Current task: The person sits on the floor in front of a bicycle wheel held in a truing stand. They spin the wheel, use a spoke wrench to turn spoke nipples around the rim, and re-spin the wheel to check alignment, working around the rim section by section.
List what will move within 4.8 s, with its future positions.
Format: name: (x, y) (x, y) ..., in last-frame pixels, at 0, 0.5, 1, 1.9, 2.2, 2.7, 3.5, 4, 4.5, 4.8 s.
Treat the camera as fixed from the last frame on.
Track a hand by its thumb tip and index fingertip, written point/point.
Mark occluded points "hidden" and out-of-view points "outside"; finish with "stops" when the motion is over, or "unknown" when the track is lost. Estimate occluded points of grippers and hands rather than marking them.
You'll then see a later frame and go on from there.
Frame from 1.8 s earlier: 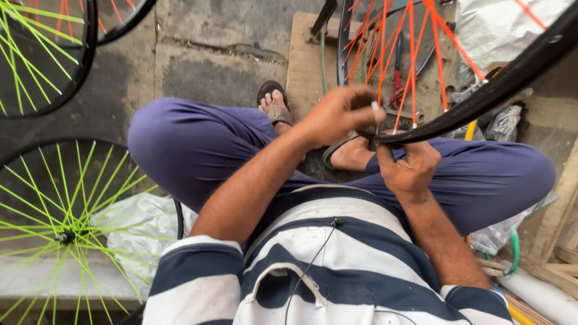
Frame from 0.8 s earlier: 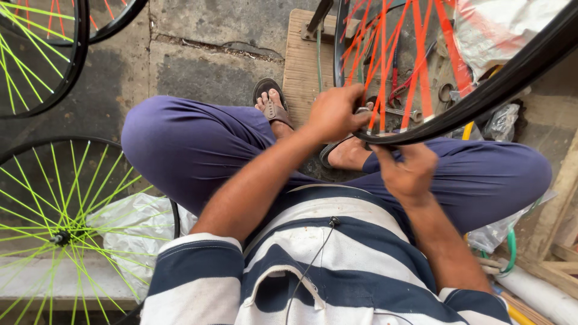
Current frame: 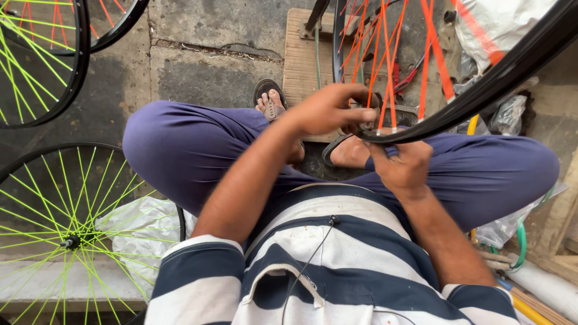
black bicycle wheel with orange spokes: (420, 50) (420, 44) (419, 45) (420, 50) (421, 53) (418, 51) (413, 48) (425, 24) (388, 42) (438, 42)
small round metal spoke wrench: (366, 119) (369, 112) (366, 105) (358, 105) (362, 106) (362, 106) (365, 123) (367, 122) (341, 100) hidden
left hand: (371, 117)/(374, 106) (384, 123)/(377, 100) (378, 110)/(362, 92) (363, 113)/(364, 95) (366, 118)/(359, 102) (375, 107)/(363, 90) (367, 123)/(373, 111) (359, 123)/(373, 106) (346, 99)/(344, 79) (404, 146)/(402, 119)
right hand: (368, 137)/(376, 130) (369, 136)/(376, 130) (362, 134)/(370, 130) (377, 140)/(390, 133) (377, 140)/(390, 132) (364, 137)/(374, 133) (378, 144)/(388, 132) (384, 150)/(391, 136) (337, 112)/(331, 90) (357, 87)/(363, 66)

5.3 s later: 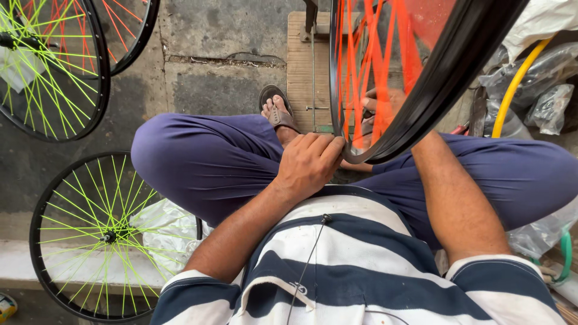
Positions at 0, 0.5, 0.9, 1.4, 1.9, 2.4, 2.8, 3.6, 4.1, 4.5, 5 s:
black bicycle wheel with orange spokes: (402, 59) (410, 54) (409, 47) (432, 43) (436, 44) (434, 31) (436, 32) (436, 30) (417, 36) stops
small round metal spoke wrench: hidden hidden (378, 97) (363, 95) (368, 96) hidden hidden (367, 105) (371, 127) (364, 114) (366, 105)
left hand: (339, 157)/(340, 141) (346, 163)/(347, 146) (355, 129)/(350, 113) (358, 80)/(356, 75) (358, 85)/(360, 78) (361, 84)/(362, 73) (360, 84)/(362, 73) (368, 109)/(359, 93) (357, 129)/(378, 119) (378, 119)/(363, 97) (373, 111)/(355, 91)
right hand: (365, 103)/(365, 92) (377, 100)/(374, 90) (378, 94)/(376, 84) (364, 107)/(362, 90) (370, 99)/(371, 87) (361, 97)/(366, 90) (362, 98)/(365, 92) (361, 133)/(369, 121) (380, 152)/(387, 142) (363, 144)/(369, 136) (356, 140)/(361, 134)

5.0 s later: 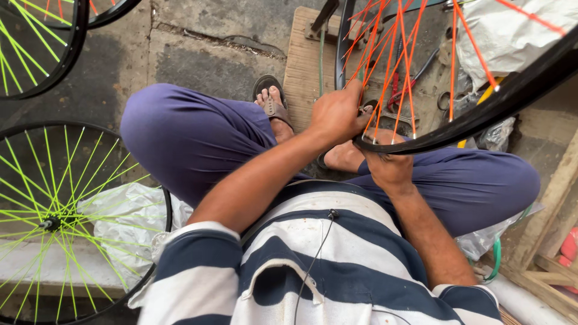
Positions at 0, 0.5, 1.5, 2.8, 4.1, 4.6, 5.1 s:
black bicycle wheel with orange spokes: (429, 56) (432, 54) (429, 57) (439, 40) (434, 48) (429, 52) (434, 60)
small round metal spoke wrench: (365, 110) (374, 126) (366, 118) (380, 130) (386, 129) (359, 122) (357, 107)
left hand: (371, 116)/(356, 95) (377, 137)/(388, 126) (362, 131)/(370, 108) (377, 135)/(393, 120) (375, 132)/(398, 116) (356, 82)/(351, 72) (360, 92)/(359, 81)
right hand: (357, 142)/(363, 136) (373, 152)/(384, 144) (378, 149)/(393, 144) (384, 153)/(394, 145) (393, 153)/(401, 142) (367, 129)/(365, 109) (363, 110)/(364, 97)

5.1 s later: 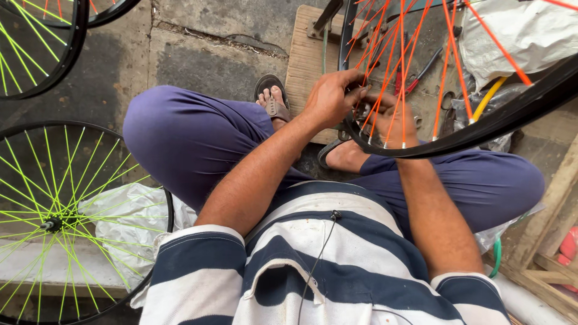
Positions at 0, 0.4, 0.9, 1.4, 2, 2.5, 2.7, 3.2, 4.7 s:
black bicycle wheel with orange spokes: (438, 59) (439, 59) (435, 49) (431, 43) (426, 43) (431, 51) (430, 53) (432, 56) (437, 45)
small round metal spoke wrench: (359, 107) (365, 111) (365, 127) (365, 124) (368, 125) (350, 99) (355, 109) (357, 113) (368, 122)
left hand: (363, 91)/(362, 80) (366, 116)/(362, 101) (365, 127)/(375, 117) (365, 129)/(373, 112) (365, 129)/(382, 118) (358, 105)/(356, 88) (358, 119)/(355, 100) (358, 122)/(359, 104) (378, 127)/(374, 106)
right hand: (365, 109)/(367, 95) (368, 131)/(367, 118) (372, 150)/(377, 143) (371, 150)/(375, 142) (368, 148)/(376, 138) (366, 145)/(372, 140) (365, 145)/(371, 140) (368, 148)/(375, 141) (364, 144)/(374, 146)

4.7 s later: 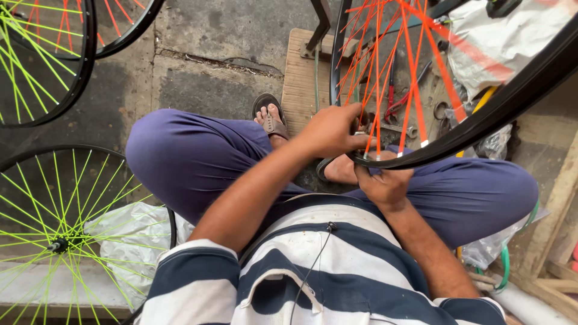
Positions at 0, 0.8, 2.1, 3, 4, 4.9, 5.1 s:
black bicycle wheel with orange spokes: (420, 61) (417, 75) (407, 71) (420, 78) (405, 86) (406, 85) (407, 78)
small round metal spoke wrench: (360, 135) (364, 141) (361, 140) (333, 114) hidden (361, 117) (354, 120)
left hand: (370, 140)/(365, 120) (364, 150)/(376, 138) (355, 144)/(368, 127) (375, 140)/(371, 118) (341, 168)/(344, 152) (332, 153)/(339, 141) (352, 97)/(342, 84)
right hand: (358, 157)/(367, 158) (364, 160)/(371, 160) (390, 167)/(403, 158) (337, 116)/(339, 103) (353, 130)/(350, 129) (362, 121)/(356, 118) (360, 125)/(361, 106)

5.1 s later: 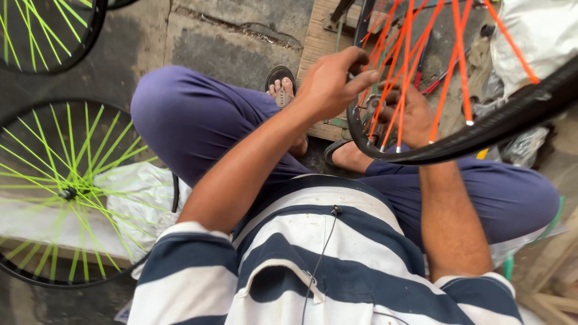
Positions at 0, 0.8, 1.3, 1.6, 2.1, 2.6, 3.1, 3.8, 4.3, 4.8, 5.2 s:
black bicycle wheel with orange spokes: (438, 61) (460, 54) (467, 37) (475, 34) (462, 44) (457, 55) (452, 53) (450, 58) (448, 61) (452, 65) (453, 63)
small round metal spoke wrench: (372, 103) (375, 110) (377, 113) (380, 110) (387, 122) (387, 129) (364, 99) (375, 115) (380, 124) (384, 132) (381, 107)
left hand: (372, 76)/(364, 61) (376, 114)/(376, 97) (383, 123)/(377, 106) (388, 123)/(379, 104) (390, 134)/(395, 118) (381, 133)/(400, 126) (373, 106)/(373, 88) (385, 121)/(375, 106) (380, 135)/(385, 116) (375, 136)/(394, 123) (377, 114)/(388, 97)
right hand: (378, 109)/(382, 89) (379, 122)/(385, 103) (370, 143)/(378, 140) (373, 141)/(381, 137) (383, 149)/(393, 141) (390, 153)/(400, 146) (381, 147)/(393, 145) (374, 144)/(380, 141) (379, 152)/(389, 148) (381, 155)/(396, 150) (380, 148)/(397, 147)

